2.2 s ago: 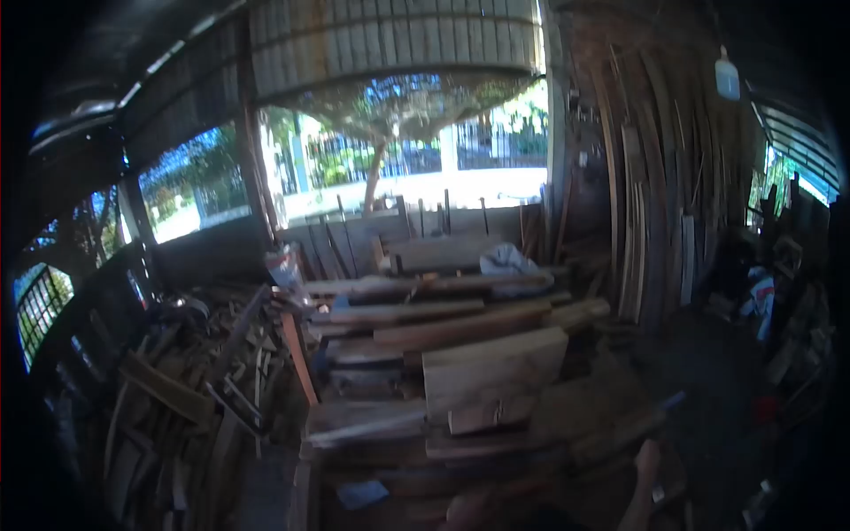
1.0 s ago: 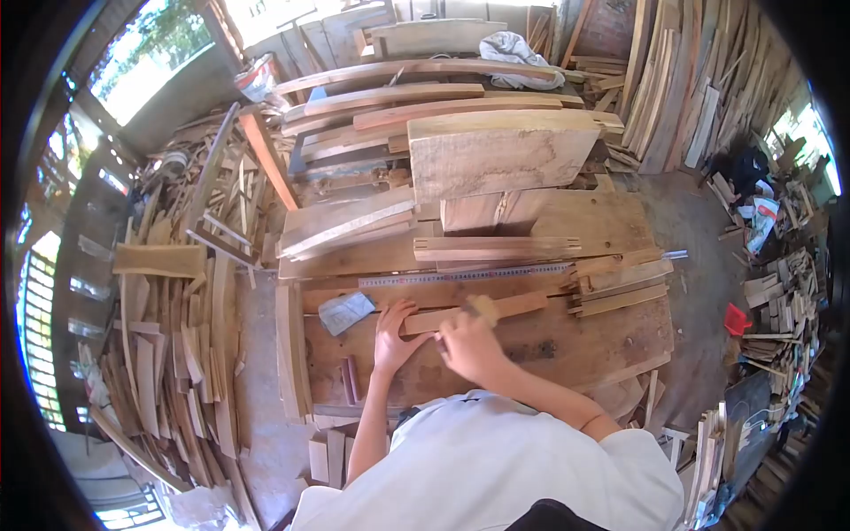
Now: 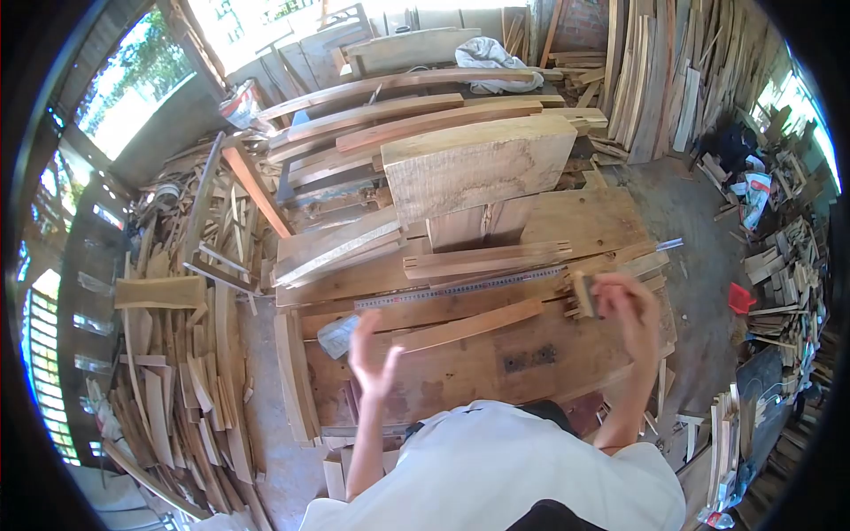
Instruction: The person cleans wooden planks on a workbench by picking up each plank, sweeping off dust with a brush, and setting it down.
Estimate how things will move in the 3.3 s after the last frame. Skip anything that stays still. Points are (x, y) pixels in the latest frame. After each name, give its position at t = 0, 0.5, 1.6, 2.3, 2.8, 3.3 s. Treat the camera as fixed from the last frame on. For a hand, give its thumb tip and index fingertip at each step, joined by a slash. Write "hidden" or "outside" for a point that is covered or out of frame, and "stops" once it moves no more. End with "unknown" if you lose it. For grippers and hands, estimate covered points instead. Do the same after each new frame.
wooden-handled paint brush: (594, 296) (815, 247) hidden hidden (830, 222) (823, 221)

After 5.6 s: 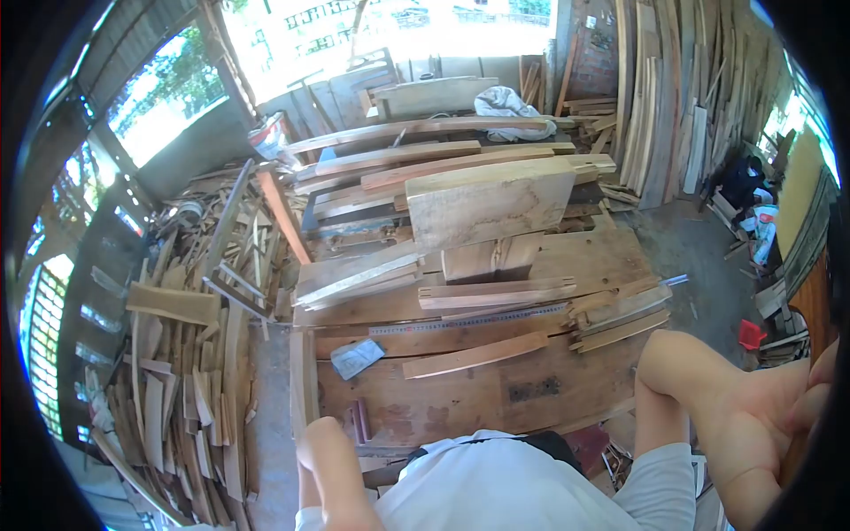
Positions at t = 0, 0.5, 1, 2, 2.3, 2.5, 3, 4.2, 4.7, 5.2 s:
wooden-handled paint brush: (810, 246) (784, 219) (774, 201) (767, 203) (760, 203) (759, 199) (754, 199) (733, 142) (775, 176) (803, 205)

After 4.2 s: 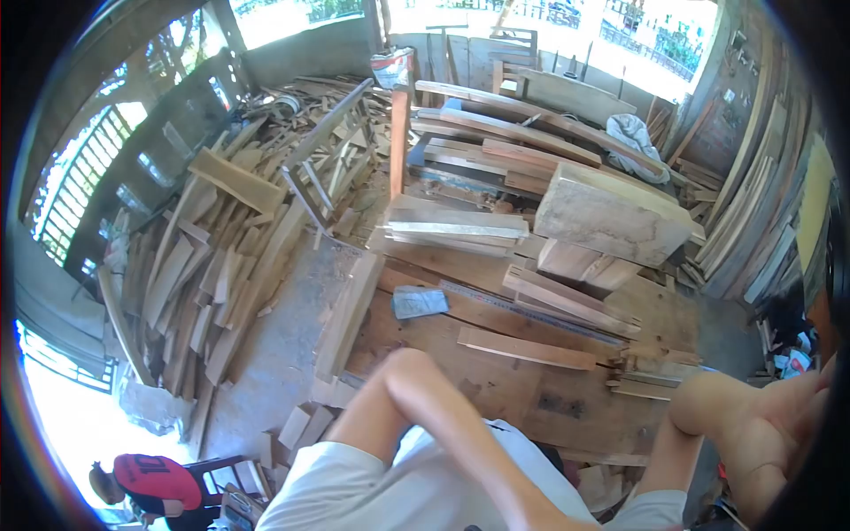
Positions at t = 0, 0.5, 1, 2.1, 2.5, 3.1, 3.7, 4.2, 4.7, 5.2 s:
wooden-handled paint brush: (821, 272) hidden hidden hidden hidden hidden hidden hidden (575, 352) (489, 350)

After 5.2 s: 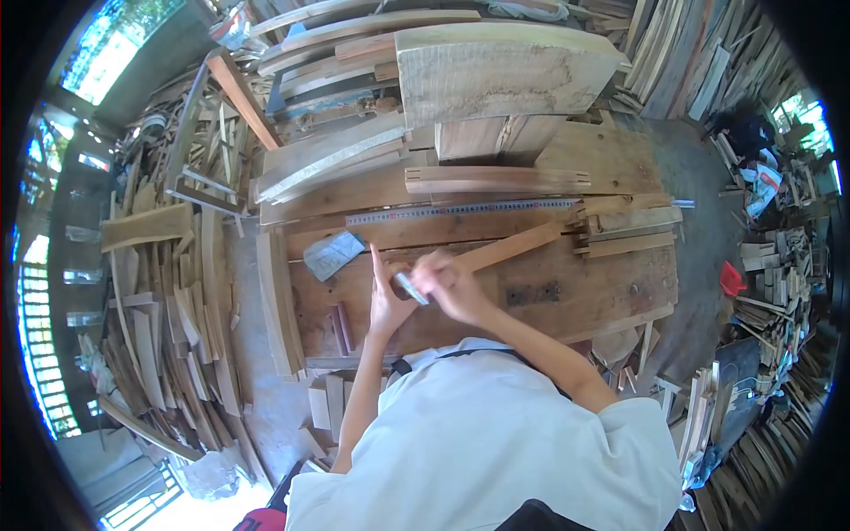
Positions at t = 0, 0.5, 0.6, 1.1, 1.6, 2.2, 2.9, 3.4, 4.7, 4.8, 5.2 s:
wooden-handled paint brush: (416, 285) (573, 214) (513, 242) (461, 270) (562, 210) (427, 275) (407, 290) (525, 221) (551, 186) (525, 214) (402, 280)
slightly curved wooden plank: (483, 258) (485, 256) (482, 256) (488, 258) (474, 243) stops
left hand: (420, 291)/(370, 248) (427, 289)/(379, 242) (424, 285)/(390, 242) (425, 295)/(413, 269) (424, 283)/(399, 258) (422, 284)/(365, 241) (420, 280)/(370, 238) (425, 282)/(374, 241) (426, 281)/(375, 240) (426, 280)/(376, 240) (414, 278)/(381, 242)
right hand: (419, 276)/(421, 279) (547, 225)/(545, 224) (476, 261)/(478, 264) (443, 291)/(444, 287) (536, 217)/(537, 213) (444, 235)/(437, 241) (386, 338)/(378, 334) (534, 197)/(529, 203) (531, 190)/(529, 188) (488, 220)/(486, 217) (389, 290)/(382, 291)

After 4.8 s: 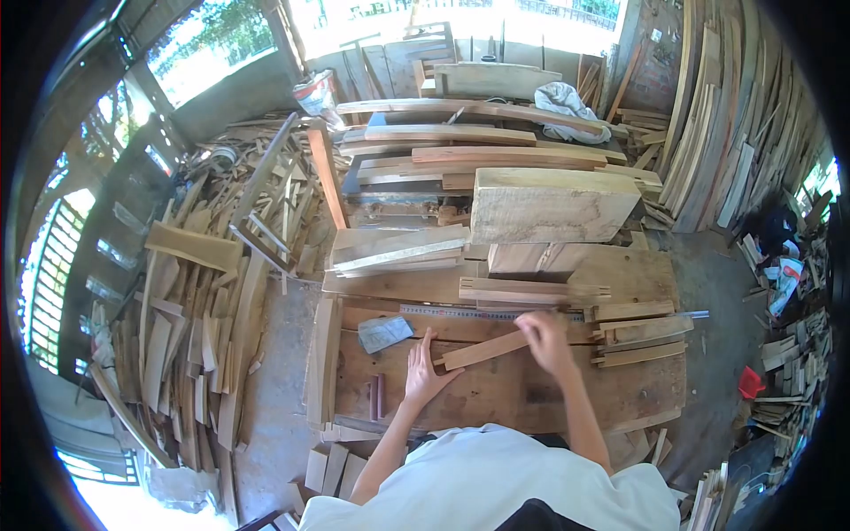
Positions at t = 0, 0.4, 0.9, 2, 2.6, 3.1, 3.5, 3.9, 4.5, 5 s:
wooden-handled paint brush: (552, 323) (448, 360) (546, 329) (528, 339) (478, 359) (493, 347) (589, 303) (453, 362) (567, 325) (472, 358)
right hand: (522, 324)/(521, 322) (437, 366)/(430, 367) (578, 291)/(568, 293) (570, 306)/(561, 306) (450, 397)/(442, 391) (527, 312)/(516, 313) (575, 301)/(569, 298) (426, 398)/(416, 390) (585, 296)/(578, 293) (446, 394)/(434, 388)

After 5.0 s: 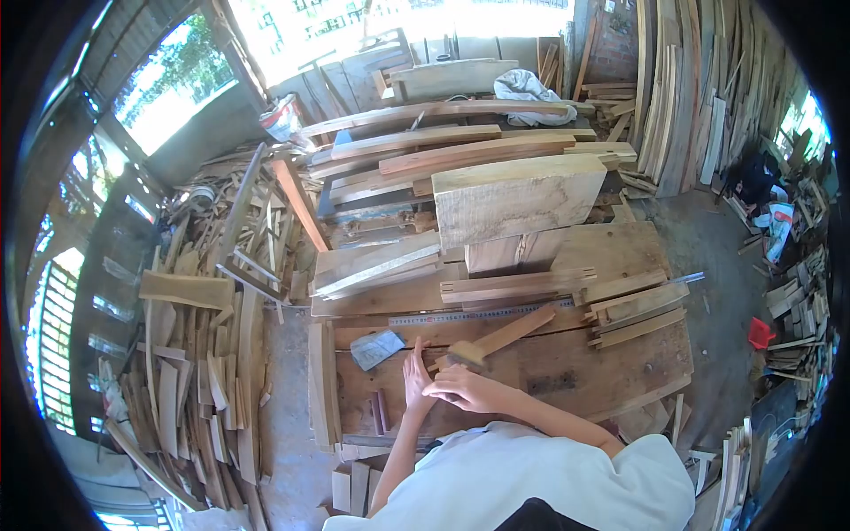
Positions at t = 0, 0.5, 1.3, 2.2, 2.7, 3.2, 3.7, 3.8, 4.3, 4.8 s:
wooden-handled paint brush: (461, 361) (524, 335) (443, 380) (553, 316) (511, 321) (457, 359) (559, 307) (530, 323) (464, 358) (563, 307)
left hand: (447, 370)/(416, 338) (457, 372)/(419, 338) (445, 371)/(433, 355) (458, 374)/(440, 362) (455, 372)/(437, 353) stops
right hand: (441, 401)/(428, 396) (544, 297)/(537, 297) (438, 367)/(429, 368) (582, 286)/(571, 288) (490, 337)/(486, 330) (460, 339)/(451, 344) (537, 311)/(533, 307) (496, 346)/(492, 338) (475, 333)/(464, 337) (540, 311)/(534, 306)

